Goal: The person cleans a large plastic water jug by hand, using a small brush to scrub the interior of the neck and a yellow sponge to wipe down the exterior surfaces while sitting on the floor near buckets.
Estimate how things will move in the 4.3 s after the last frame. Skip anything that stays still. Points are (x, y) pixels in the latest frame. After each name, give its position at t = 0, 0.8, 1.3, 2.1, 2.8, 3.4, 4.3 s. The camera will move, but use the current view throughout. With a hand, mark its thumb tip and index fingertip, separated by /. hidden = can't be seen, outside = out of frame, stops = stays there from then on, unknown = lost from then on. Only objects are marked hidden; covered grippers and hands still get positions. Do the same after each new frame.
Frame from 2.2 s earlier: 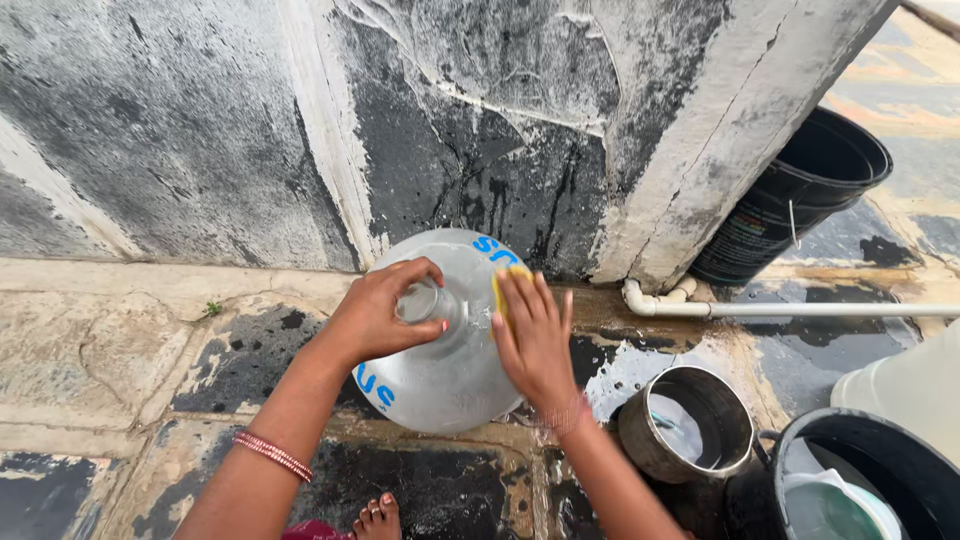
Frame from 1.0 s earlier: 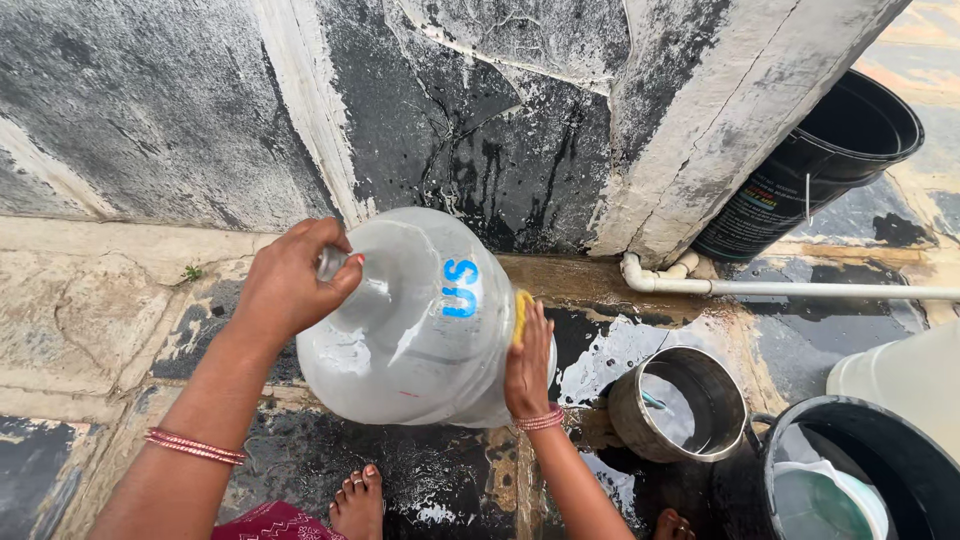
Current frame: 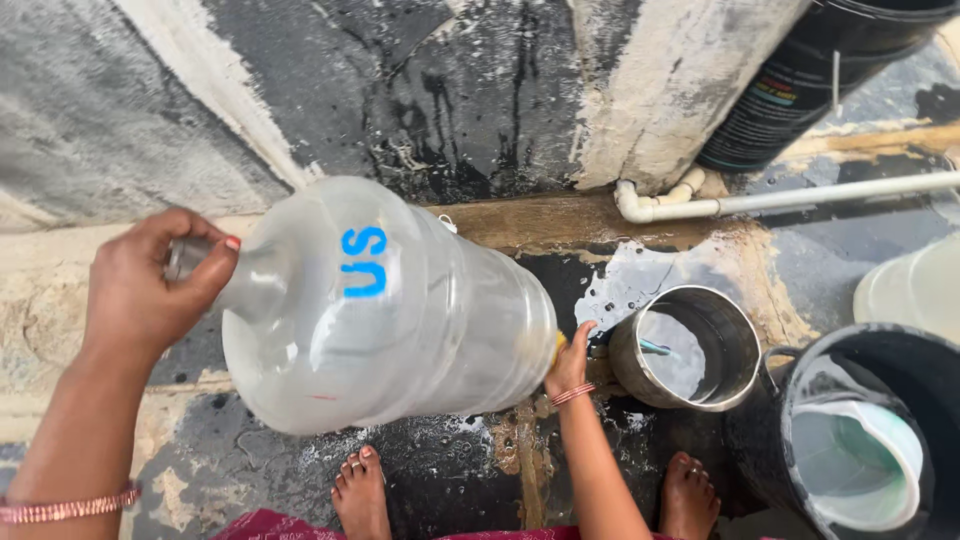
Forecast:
clear plastic water jug with blue US lettering: (382, 307) (401, 326) (408, 334) (393, 336) (404, 326) (411, 317) (409, 317)
yellow sponge: (559, 345) (576, 316) (417, 414) (391, 301) (487, 302) (561, 313) (574, 363)
left hand: (226, 256)/(215, 248) (236, 256)/(216, 259) (240, 253)/(224, 255) (291, 259)/(266, 256) (264, 250)/(247, 247) (258, 264)/(250, 259) (241, 263)/(230, 257)
right hand: (595, 328)/(538, 324) (551, 329)/(570, 297) (389, 478)/(422, 384) (360, 373)/(368, 318) (468, 341)/(483, 295) (544, 332)/(553, 295) (618, 331)/(556, 326)

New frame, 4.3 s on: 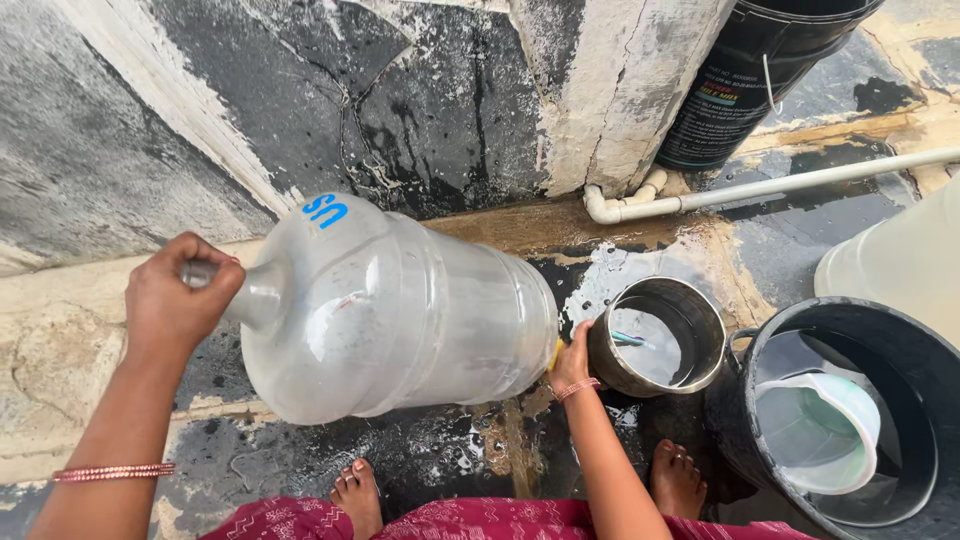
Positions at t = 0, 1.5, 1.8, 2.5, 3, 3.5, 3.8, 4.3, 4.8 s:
clear plastic water jug with blue US lettering: (393, 312) (402, 303) (408, 301) (407, 303) (400, 300) (380, 332) (386, 333) (400, 333) (411, 313)
yellow sponge: (557, 354) (561, 307) (496, 277) (438, 301) (447, 296) (408, 260) (368, 309) (313, 383) (432, 388)
left hand: (236, 268)/(225, 264) (248, 269)/(241, 270) (246, 271)/(240, 275) (259, 275)/(241, 275) (288, 272)/(250, 264) (293, 283)/(254, 268) (310, 282)/(277, 264) (315, 260)/(285, 249) (308, 256)/(275, 247)
right hand: (595, 320)/(538, 322) (538, 327)/(564, 298) (502, 326)/(506, 277) (421, 370)/(438, 292) (417, 366)/(440, 290) (390, 365)/(391, 284) (350, 406)/(364, 340) (293, 475)/(313, 378) (373, 459)/(418, 384)

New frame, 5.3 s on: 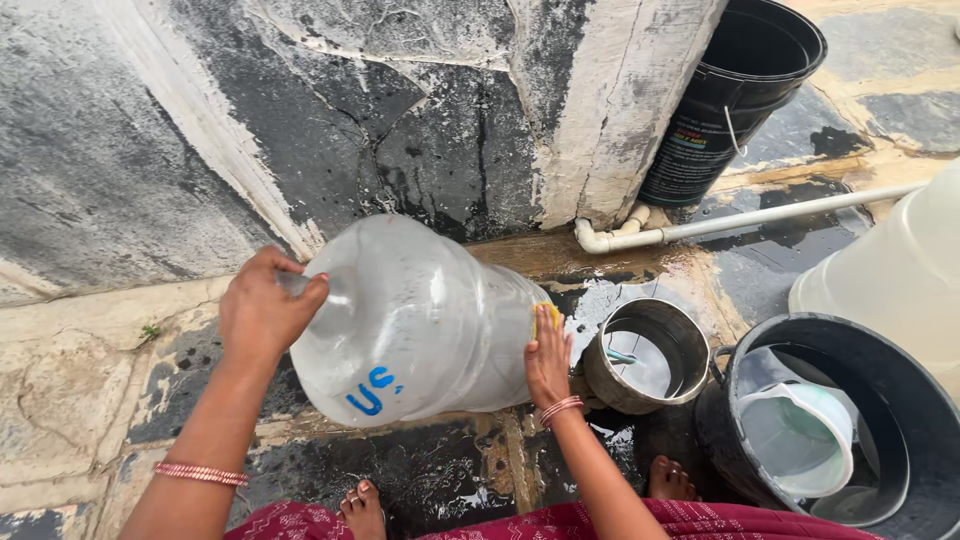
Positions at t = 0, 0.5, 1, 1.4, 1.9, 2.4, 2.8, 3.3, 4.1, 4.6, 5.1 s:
clear plastic water jug with blue US lettering: (420, 326) (420, 322) (415, 317) (418, 317) (410, 313) (416, 320) (411, 312) (410, 321) (406, 327) (399, 329) (407, 323)
yellow sponge: (546, 316) (471, 353) (469, 342) (565, 344) (483, 329) (569, 370) (477, 309) (551, 315) (421, 367) (369, 276) (471, 344)
left hand: (322, 281)/(291, 273) (309, 286)/(281, 283) (307, 280)/(283, 277) (305, 281)/(282, 276) (303, 275)/(279, 272) (298, 278)/(273, 283) (290, 278)/(237, 274) (290, 283)/(257, 284) (324, 274)/(291, 261) (336, 272)/(308, 261) (315, 278)/(287, 270)
right hand: (526, 337)/(536, 300) (443, 401)/(465, 336) (433, 397)/(466, 330) (579, 329)/(560, 317) (472, 375)/(483, 324) (598, 340)/(557, 343) (487, 331)/(488, 302) (538, 324)/(547, 303) (386, 416)/(412, 354) (329, 360)/(349, 299) (424, 421)/(450, 347)

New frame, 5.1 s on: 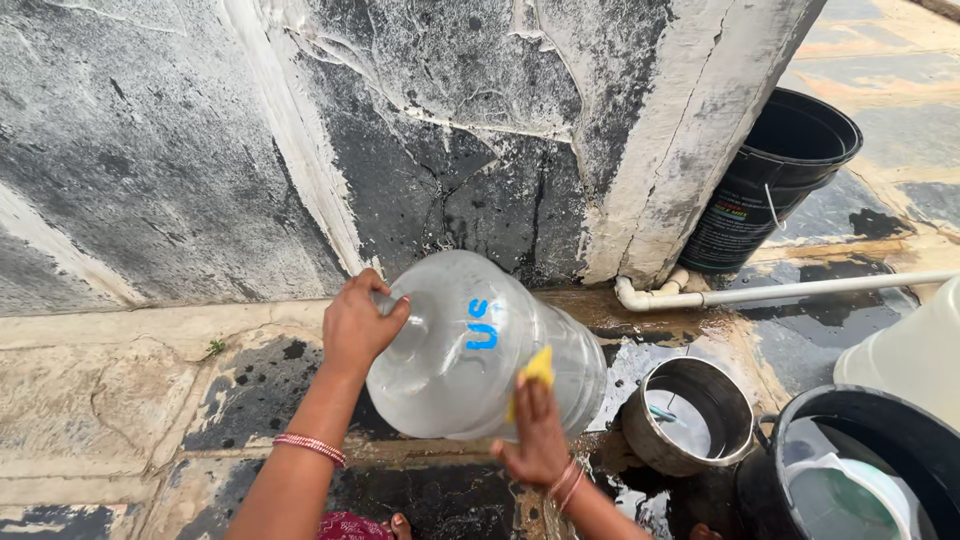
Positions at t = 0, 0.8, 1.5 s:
clear plastic water jug with blue US lettering: (480, 348) (484, 332) (473, 330)
yellow sponge: (534, 374) (530, 339) (524, 332)
left hand: (406, 302)/(382, 293) (403, 294)/(378, 291) (378, 302)/(354, 298)
right hand: (487, 442)/(514, 375) (519, 400)/(536, 340) (527, 378)/(531, 333)

